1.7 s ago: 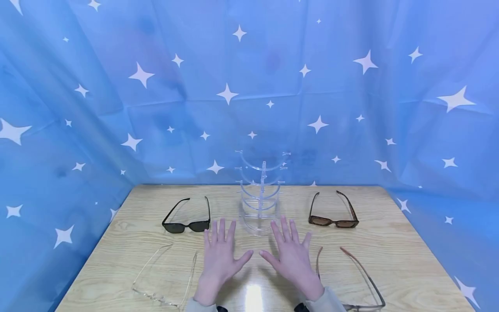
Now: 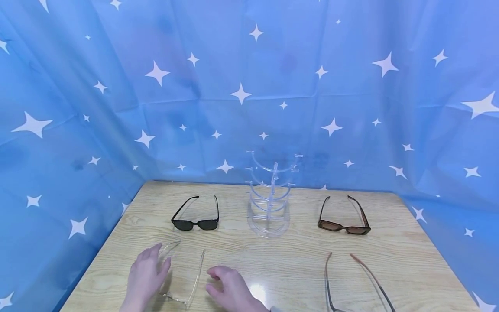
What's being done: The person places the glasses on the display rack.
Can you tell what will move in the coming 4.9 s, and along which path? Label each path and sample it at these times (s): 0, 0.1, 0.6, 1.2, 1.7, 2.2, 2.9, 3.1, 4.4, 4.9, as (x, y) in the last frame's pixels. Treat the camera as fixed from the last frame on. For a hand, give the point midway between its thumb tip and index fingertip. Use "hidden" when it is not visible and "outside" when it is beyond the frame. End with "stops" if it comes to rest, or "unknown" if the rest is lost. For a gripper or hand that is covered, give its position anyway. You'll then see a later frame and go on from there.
thin gold-framed glasses: (166, 296) (166, 296) (166, 296) (164, 294) (175, 295) (198, 288) (229, 276) (236, 274) (270, 247) (272, 231)
left hand: (170, 252) (168, 254) (162, 256) (162, 260) (166, 262) (182, 262) (211, 252) (217, 249) (253, 224) (257, 210)
right hand: (213, 280) (210, 282) (201, 285) (198, 288) (209, 281) (229, 270) (259, 259) (265, 257) (300, 234) (301, 220)

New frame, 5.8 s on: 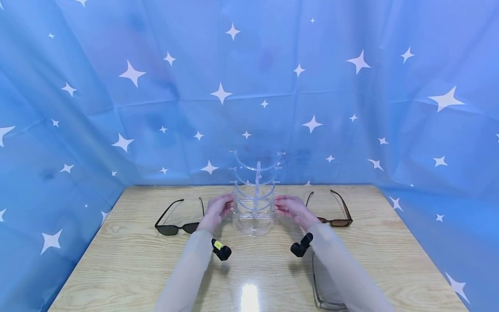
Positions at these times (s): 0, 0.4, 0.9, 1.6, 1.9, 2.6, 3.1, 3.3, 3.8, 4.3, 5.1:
left hand: (240, 196) (241, 197) (242, 197) (235, 198) (232, 201) (221, 214) (207, 227) (198, 231) (178, 237) (158, 231) (162, 219)
right hand: (282, 201) (282, 203) (282, 203) (288, 202) (288, 205) (271, 219) (256, 227) (248, 230) (231, 232) (220, 226) (209, 219)

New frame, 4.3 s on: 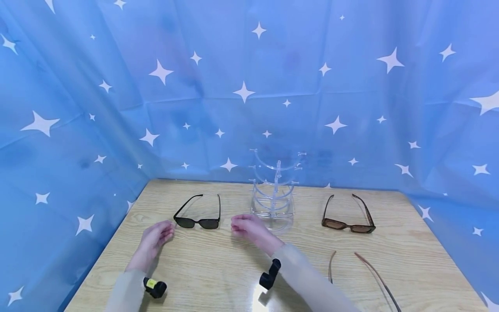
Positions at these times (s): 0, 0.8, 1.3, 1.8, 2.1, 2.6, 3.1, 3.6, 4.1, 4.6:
black sunglasses: (196, 222) (197, 222) (197, 224) (196, 229) (199, 235) (208, 244) (223, 251) (239, 257) (253, 258) (266, 251)
left hand: (178, 223) (183, 212) (184, 215) (183, 218) (184, 222) (193, 231) (207, 236) (222, 241) (236, 240) (249, 232)
right hand: (238, 223) (227, 216) (226, 217) (227, 221) (230, 225) (240, 233) (257, 239) (275, 247) (289, 250) (301, 245)

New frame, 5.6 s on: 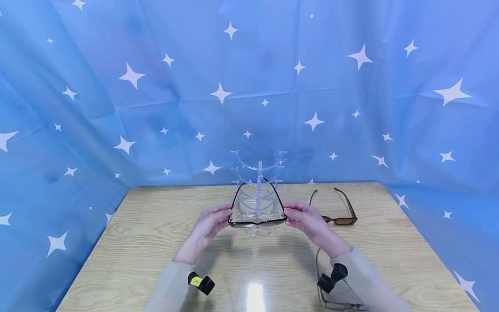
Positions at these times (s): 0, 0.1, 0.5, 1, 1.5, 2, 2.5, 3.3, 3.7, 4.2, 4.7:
black sunglasses: (257, 224) (257, 221) (257, 208) (257, 199) stops
left hand: (238, 211) (238, 209) (239, 196) (239, 189) (240, 189) (240, 191) (238, 199) (241, 210) (244, 216) (254, 223) (273, 233)
right hand: (290, 210) (290, 208) (287, 196) (288, 188) (288, 188) (288, 189) (292, 194) (295, 210) (298, 217) (305, 225) (317, 232)

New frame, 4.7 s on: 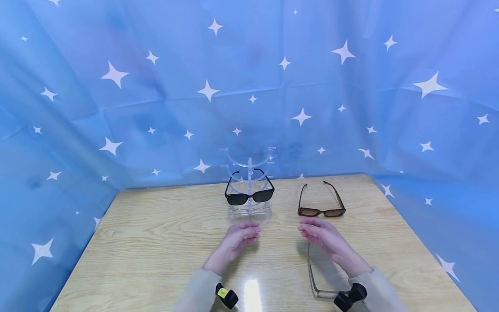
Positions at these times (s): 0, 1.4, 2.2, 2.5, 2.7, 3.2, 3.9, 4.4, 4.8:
gray glasses with brown temples: (340, 293) (340, 293) (344, 293) (344, 293) (341, 292) (330, 283) (310, 275) (290, 274) (276, 276)
left hand: (265, 229) (309, 261) (320, 271) (320, 272) (317, 270) (306, 261) (286, 253) (267, 254) (254, 257)
right hand: (307, 225) (358, 247) (367, 267) (364, 267) (363, 265) (355, 257) (337, 249) (318, 247) (305, 248)

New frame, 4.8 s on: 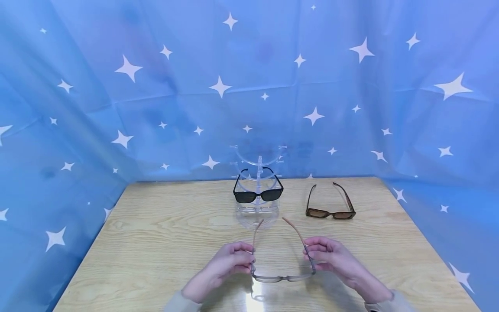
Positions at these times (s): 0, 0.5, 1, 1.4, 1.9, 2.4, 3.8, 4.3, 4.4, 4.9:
gray glasses with brown temples: (284, 277) (274, 272) (271, 265) (269, 256) (268, 243) (267, 227) (259, 185) stops
left hand: (261, 256) (250, 250) (246, 244) (244, 235) (243, 224) (243, 210) (239, 172) stops
right hand: (313, 250) (303, 243) (300, 235) (300, 227) (298, 215) (296, 201) (289, 167) stops

